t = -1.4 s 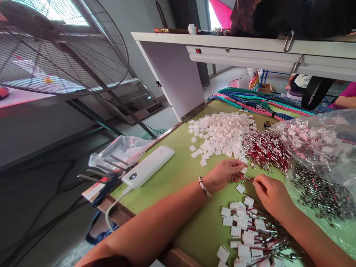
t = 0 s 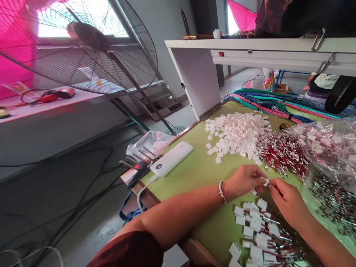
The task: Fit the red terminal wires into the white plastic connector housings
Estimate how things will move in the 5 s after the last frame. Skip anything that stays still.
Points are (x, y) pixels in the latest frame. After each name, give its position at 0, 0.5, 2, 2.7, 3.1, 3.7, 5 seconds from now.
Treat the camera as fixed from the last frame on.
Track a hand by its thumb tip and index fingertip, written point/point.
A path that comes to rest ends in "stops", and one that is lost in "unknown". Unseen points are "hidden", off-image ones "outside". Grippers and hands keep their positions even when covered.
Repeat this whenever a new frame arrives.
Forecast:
white plastic connector housing: (266, 182) (265, 198) (265, 198) hidden hidden hidden hidden
white plastic connector housing: (219, 160) hidden (280, 191) (296, 213) (291, 225) hidden hidden
red terminal wire: hidden (271, 186) (282, 192) (293, 215) hidden hidden hidden
red terminal wire: hidden hidden hidden hidden hidden (295, 176) (319, 204)
left hand: (205, 182)/(201, 183) (154, 160)/(154, 158) (201, 178)/(196, 182) (199, 188)/(199, 188) (204, 196)/(202, 202) (205, 207)/(204, 215) (215, 187)/(215, 192)
right hand: (203, 186)/(203, 193) (204, 185)/(200, 183) (205, 185)/(204, 190) (204, 190)/(203, 195) (213, 183)/(211, 189) (208, 162)/(209, 167) (246, 182)/(242, 184)

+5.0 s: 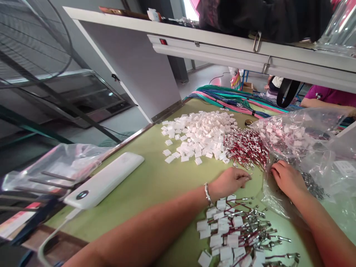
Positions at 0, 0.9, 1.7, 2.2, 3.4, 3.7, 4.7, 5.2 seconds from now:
red terminal wire: (248, 176) (256, 183) (251, 185) (247, 173) (225, 180) stops
red terminal wire: hidden hidden hidden hidden hidden (234, 156) (242, 171) (242, 176)
left hand: (182, 181)/(183, 185) (182, 176)/(182, 180) (175, 171)/(183, 157) (181, 175)/(181, 180) (179, 174)/(174, 180) (177, 160)/(178, 158) (184, 175)/(184, 180) (183, 179)/(183, 184)
right hand: (206, 170)/(205, 172) (194, 185)/(190, 187) (189, 188)/(184, 190) (194, 179)/(189, 179) (210, 172)/(207, 170) (210, 176)/(209, 176) (191, 176)/(189, 177) (190, 180)/(189, 186)

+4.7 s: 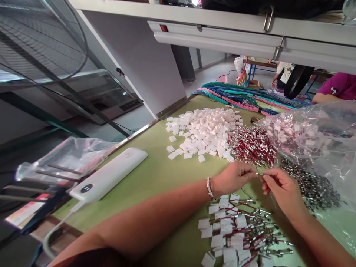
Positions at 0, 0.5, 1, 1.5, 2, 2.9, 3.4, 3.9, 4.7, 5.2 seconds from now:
red terminal wire: (258, 174) (258, 180) (257, 183) (250, 194) (239, 187) (239, 187) (239, 187) (239, 187) hidden hidden
red terminal wire: hidden hidden hidden hidden hidden hidden (246, 154) (266, 165) (267, 174) (265, 181)
left hand: (190, 175)/(190, 181) (189, 179)/(189, 184) (188, 181)/(188, 186) (178, 192)/(179, 188) (176, 163)/(175, 167) (181, 154)/(184, 157) (176, 148)/(174, 148) (187, 157)/(184, 156) (193, 173)/(189, 180) (188, 177)/(183, 178)
right hand: (198, 177)/(195, 177) (197, 181)/(195, 187) (194, 183)/(193, 189) (230, 166)/(227, 167) (216, 178)/(215, 182) (219, 170)/(218, 172) (216, 172)/(210, 172) (199, 179)/(193, 182) (202, 175)/(197, 175) (198, 179)/(193, 183)

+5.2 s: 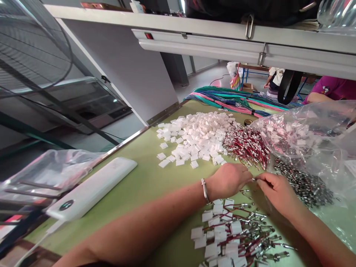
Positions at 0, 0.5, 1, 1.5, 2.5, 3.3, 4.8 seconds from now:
red terminal wire: (253, 179) (241, 184) (229, 177) (229, 177) (229, 177) hidden hidden
red terminal wire: hidden (270, 157) (270, 153) (248, 154) (247, 160) (260, 173) (252, 165)
left hand: (183, 180)/(179, 181) (181, 179)/(176, 183) (179, 171)/(175, 179) (177, 162)/(181, 165) (181, 163)/(179, 163) (177, 177)/(191, 168) (181, 170)/(182, 178)
right hand: (193, 181)/(188, 186) (200, 164)/(201, 167) (200, 158)/(201, 163) (188, 165)/(189, 169) (182, 169)/(180, 172) (177, 173)/(185, 180) (190, 171)/(188, 175)

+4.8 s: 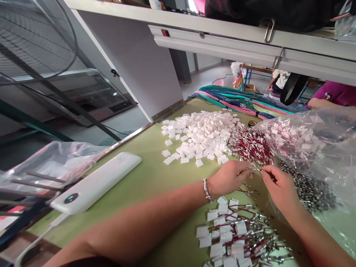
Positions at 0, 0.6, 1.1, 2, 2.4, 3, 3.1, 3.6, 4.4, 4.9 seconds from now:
red terminal wire: (256, 170) (258, 182) (248, 186) hidden hidden hidden hidden hidden hidden hidden
red terminal wire: hidden hidden (253, 170) (252, 173) (250, 179) (259, 188) (259, 186) (256, 185) hidden hidden
red terminal wire: hidden hidden hidden hidden hidden hidden hidden (248, 169) (253, 182) (247, 179)
left hand: (186, 171)/(186, 179) (181, 176)/(184, 179) (181, 159)/(178, 167) (186, 175)/(188, 183) (177, 181)/(178, 184) (185, 182)/(183, 187) (185, 179)/(185, 184) (182, 166)/(182, 176) (180, 184)/(180, 187) (177, 176)/(173, 182)
right hand: (195, 173)/(193, 177) (192, 180)/(192, 188) (218, 169)/(215, 166) (196, 178)/(192, 180) (192, 184)/(193, 194) (221, 171)/(218, 174) (218, 172)/(216, 174) (213, 170)/(211, 172) (192, 185)/(195, 195) (195, 170)/(192, 172)

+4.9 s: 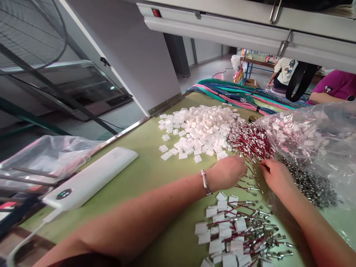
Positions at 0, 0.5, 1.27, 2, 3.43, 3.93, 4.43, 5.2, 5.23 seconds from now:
red terminal wire: (259, 162) (253, 165) (267, 168) (247, 179) hidden hidden hidden hidden hidden
red terminal wire: hidden hidden hidden (253, 160) (254, 182) (242, 178) (242, 178) hidden hidden
red terminal wire: hidden hidden hidden hidden hidden hidden (243, 148) (253, 171) (253, 171)
left hand: (177, 172)/(173, 178) (179, 171)/(180, 174) (186, 171)/(198, 168) (180, 158)/(180, 164) (184, 180)/(182, 184) (180, 161)/(180, 165) (177, 142)/(175, 144) (188, 170)/(188, 176) (188, 170)/(188, 176)
right hand: (195, 167)/(193, 168) (189, 169)/(190, 171) (195, 171)/(194, 176) (220, 169)/(218, 172) (192, 181)/(192, 188) (218, 166)/(217, 170) (217, 167)/(216, 170) (196, 173)/(193, 176) (196, 172)/(193, 176)

